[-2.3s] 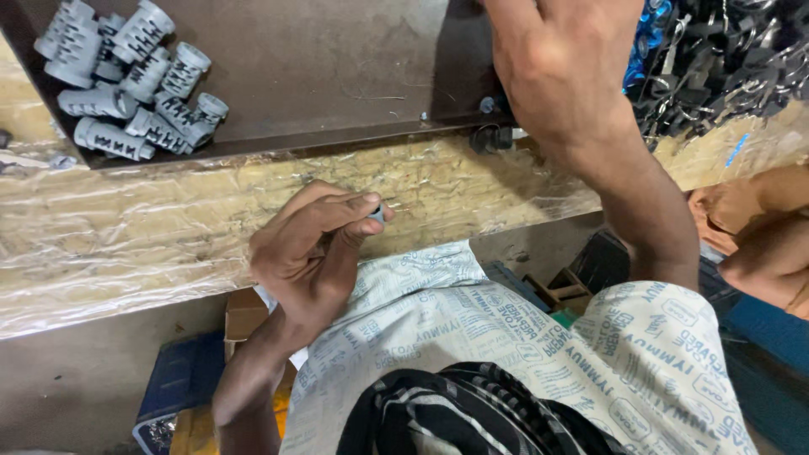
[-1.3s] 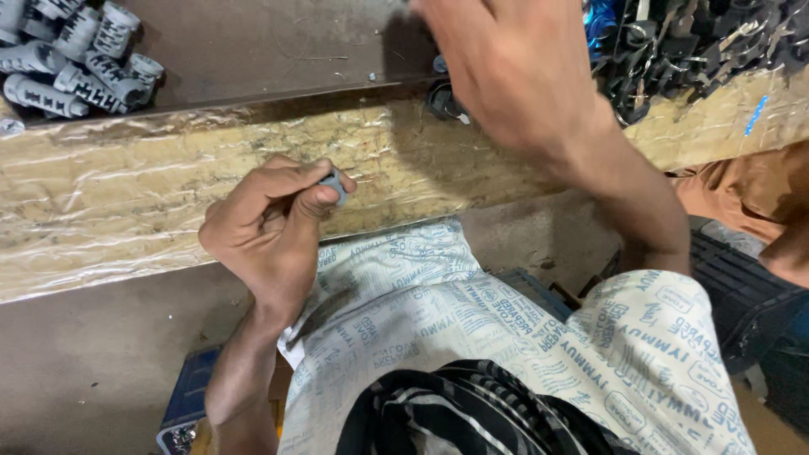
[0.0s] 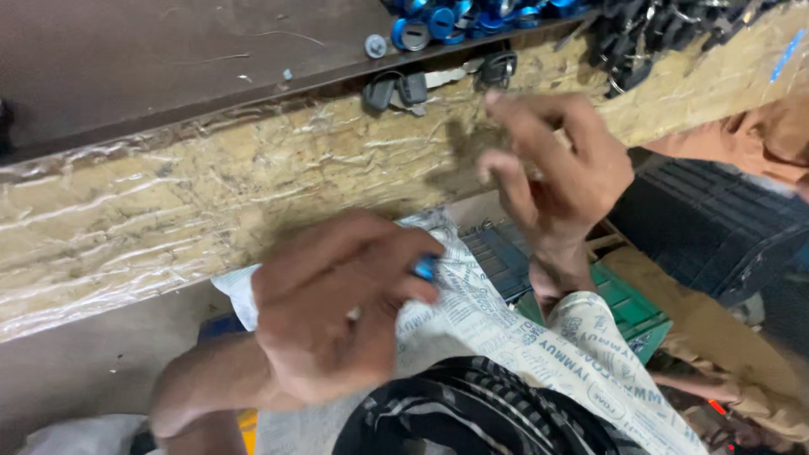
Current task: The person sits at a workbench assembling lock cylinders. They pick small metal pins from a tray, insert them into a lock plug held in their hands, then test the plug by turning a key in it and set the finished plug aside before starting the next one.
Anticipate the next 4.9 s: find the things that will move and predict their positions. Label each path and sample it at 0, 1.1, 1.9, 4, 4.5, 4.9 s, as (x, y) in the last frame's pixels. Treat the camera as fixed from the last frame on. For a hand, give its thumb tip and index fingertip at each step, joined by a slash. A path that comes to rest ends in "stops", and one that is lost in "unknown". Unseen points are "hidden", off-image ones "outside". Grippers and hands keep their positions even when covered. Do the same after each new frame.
grey lock plug: (418, 268) (337, 207) (315, 227) (294, 184) stops
pair of black-headed keys: (496, 70) (453, 165) (357, 200) (336, 158) stops
blue lock cap: (426, 267) (347, 202) (323, 223) (319, 175) stops
left hand: (410, 264)/(429, 250) (358, 215)/(357, 200) (309, 230)/(313, 204) (229, 171)/(224, 165) (221, 179)/(227, 183) (211, 166)/(217, 171)
right hand: (458, 131)/(473, 81) (474, 159)/(468, 130) (380, 238)/(383, 216) unknown

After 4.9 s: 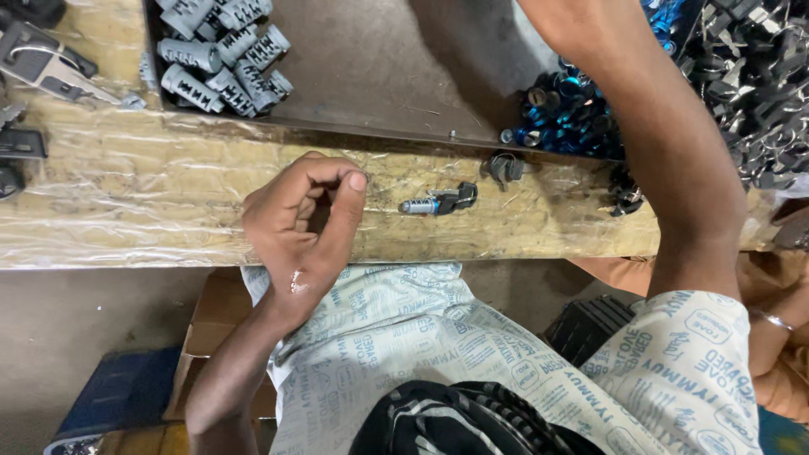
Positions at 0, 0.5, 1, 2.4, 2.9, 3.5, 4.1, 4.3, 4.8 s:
small metal pin: hidden hidden (418, 231) (349, 189) (400, 229) (398, 235) (393, 230) (384, 224) (364, 209)
left hand: (355, 176)/(356, 181) (414, 218)/(415, 212) (409, 230)/(406, 220) (339, 186)/(343, 190) (390, 229)/(403, 229) (385, 232)/(397, 231) (384, 225)/(396, 214) (392, 232)/(402, 221) (392, 231)/(392, 242)

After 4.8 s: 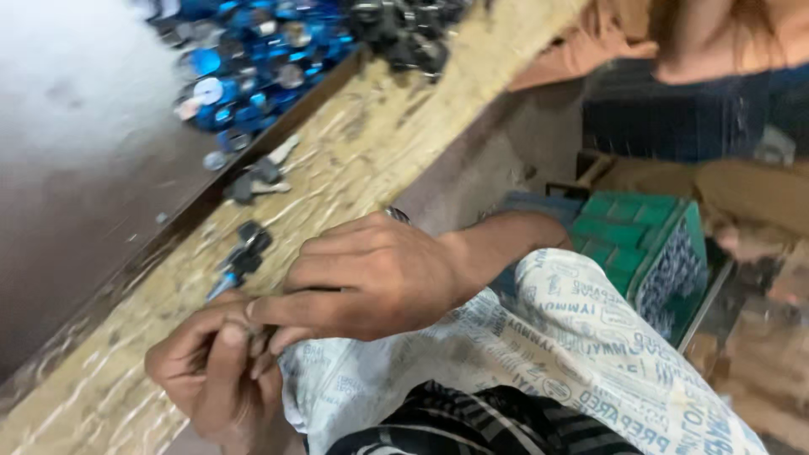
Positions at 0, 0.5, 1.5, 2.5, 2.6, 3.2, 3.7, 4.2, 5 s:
small metal pin: (201, 324) (179, 324) (148, 341) (72, 354) (55, 356) (62, 354) (104, 355) (115, 358) hidden
left hand: (234, 322)/(258, 318) (164, 323)/(202, 330) (129, 340)/(170, 348) (54, 351)/(98, 366) (37, 359)/(91, 370) (53, 365)/(100, 362) (92, 360)/(122, 366) (109, 358)/(133, 372) (161, 341)/(194, 339)
right hand: (297, 341)/(270, 302) (578, 419)/(574, 385) (431, 387)/(412, 332) (396, 303)/(401, 269) (373, 313)/(380, 287) (158, 299)/(173, 315) (116, 282)/(142, 301) (82, 245)/(96, 248) (107, 261)/(106, 235)

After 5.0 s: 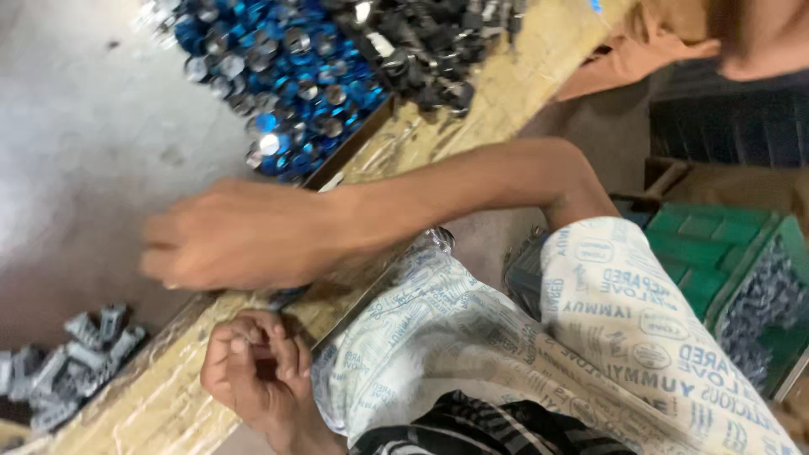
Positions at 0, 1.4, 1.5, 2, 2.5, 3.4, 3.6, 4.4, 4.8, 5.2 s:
grey lock plug: (279, 299) (279, 299) (279, 299) (279, 299) (279, 299) (279, 299) (279, 299) (279, 299) (287, 320) hidden
pair of black-headed keys: (302, 269) (302, 269) (302, 269) (302, 269) (302, 269) (302, 269) (302, 269) (302, 269) (301, 291) (311, 304)
grey lock plug: hidden (306, 300) (309, 310) (254, 327) (260, 319) (289, 316) (329, 302) (286, 348) (218, 353) (235, 367)
blue lock cap: hidden hidden hidden hidden (192, 176) (258, 208) (331, 292) (288, 342) (219, 348) (234, 362)
blue lock cap: (288, 290) (288, 290) (288, 290) (288, 290) (288, 290) (288, 290) (288, 290) (288, 290) (294, 311) hidden
left hand: (233, 341)/(258, 340) (303, 304)/(287, 299) (316, 316)/(291, 313) (249, 326)/(239, 321) (263, 321)/(254, 317) (285, 310)/(272, 306) (330, 306)/(314, 308) (281, 331)/(280, 322) (214, 345)/(230, 336) (231, 362)/(251, 343)
right hand: (197, 276)/(196, 255) (327, 300)/(295, 290) (331, 311)/(304, 298) (283, 151)/(285, 126) (221, 161)/(189, 159) (275, 215)/(271, 209) (341, 297)/(330, 286) (332, 307)/(322, 290) (300, 308)/(296, 273) (310, 330)/(305, 309)

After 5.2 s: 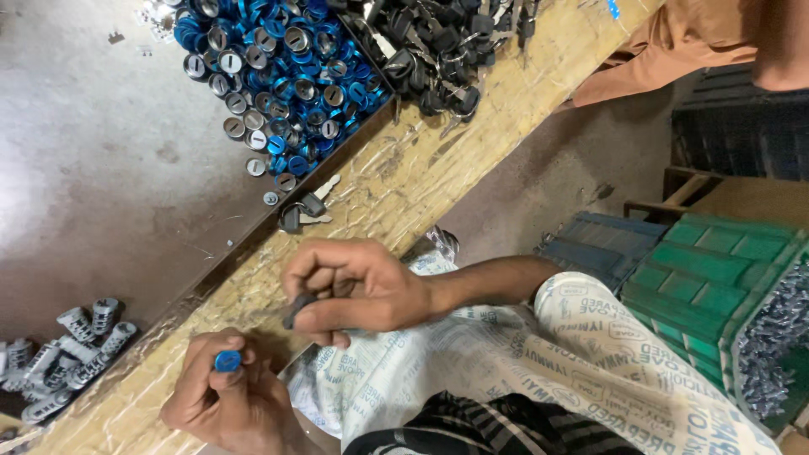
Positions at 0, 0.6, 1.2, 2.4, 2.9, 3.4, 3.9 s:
pair of black-headed keys: (301, 308) (295, 333) hidden hidden hidden hidden hidden
grey lock plug: (226, 367) (263, 340) (312, 325) hidden hidden hidden hidden
blue lock cap: (226, 361) (266, 335) (319, 319) hidden hidden hidden hidden
left hand: (221, 362)/(245, 343) (264, 334)/(261, 326) (310, 332)/(305, 312) (277, 296)/(286, 286) (263, 309)/(273, 292) (225, 331)/(228, 326) (226, 334)/(235, 326)
right hand: (299, 335)/(295, 314) (321, 342)/(344, 325) (321, 318)/(345, 307) (164, 0)/outside (247, 231)/(246, 226) (153, 190)/(140, 185) (59, 101)/(85, 95)

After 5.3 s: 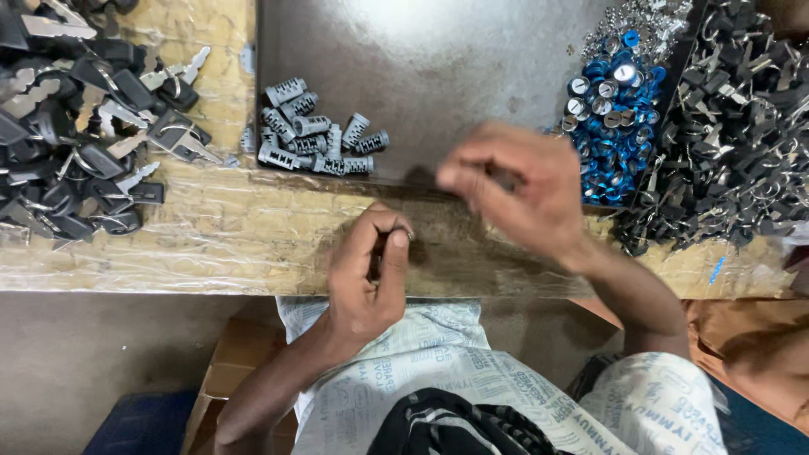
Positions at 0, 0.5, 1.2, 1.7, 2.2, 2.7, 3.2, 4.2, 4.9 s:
grey lock plug: (372, 143) (372, 143) (372, 143) (372, 143) (372, 143) (372, 143) (403, 190) (453, 265) (460, 276)
left hand: (403, 233)/(404, 233) (388, 227)/(390, 232) (394, 232)/(402, 237) (421, 252)/(432, 253) (414, 251)/(423, 246) (409, 241)/(417, 239) (400, 237)/(404, 244) (429, 262)/(424, 274) (435, 272)/(429, 278)
right hand: (443, 167)/(447, 157) outside (451, 222)/(459, 220) (449, 261)/(465, 261) (431, 261)/(440, 244) (433, 221)/(435, 199) (465, 164)/(442, 127) (453, 274)/(464, 249) (452, 286)/(472, 262)

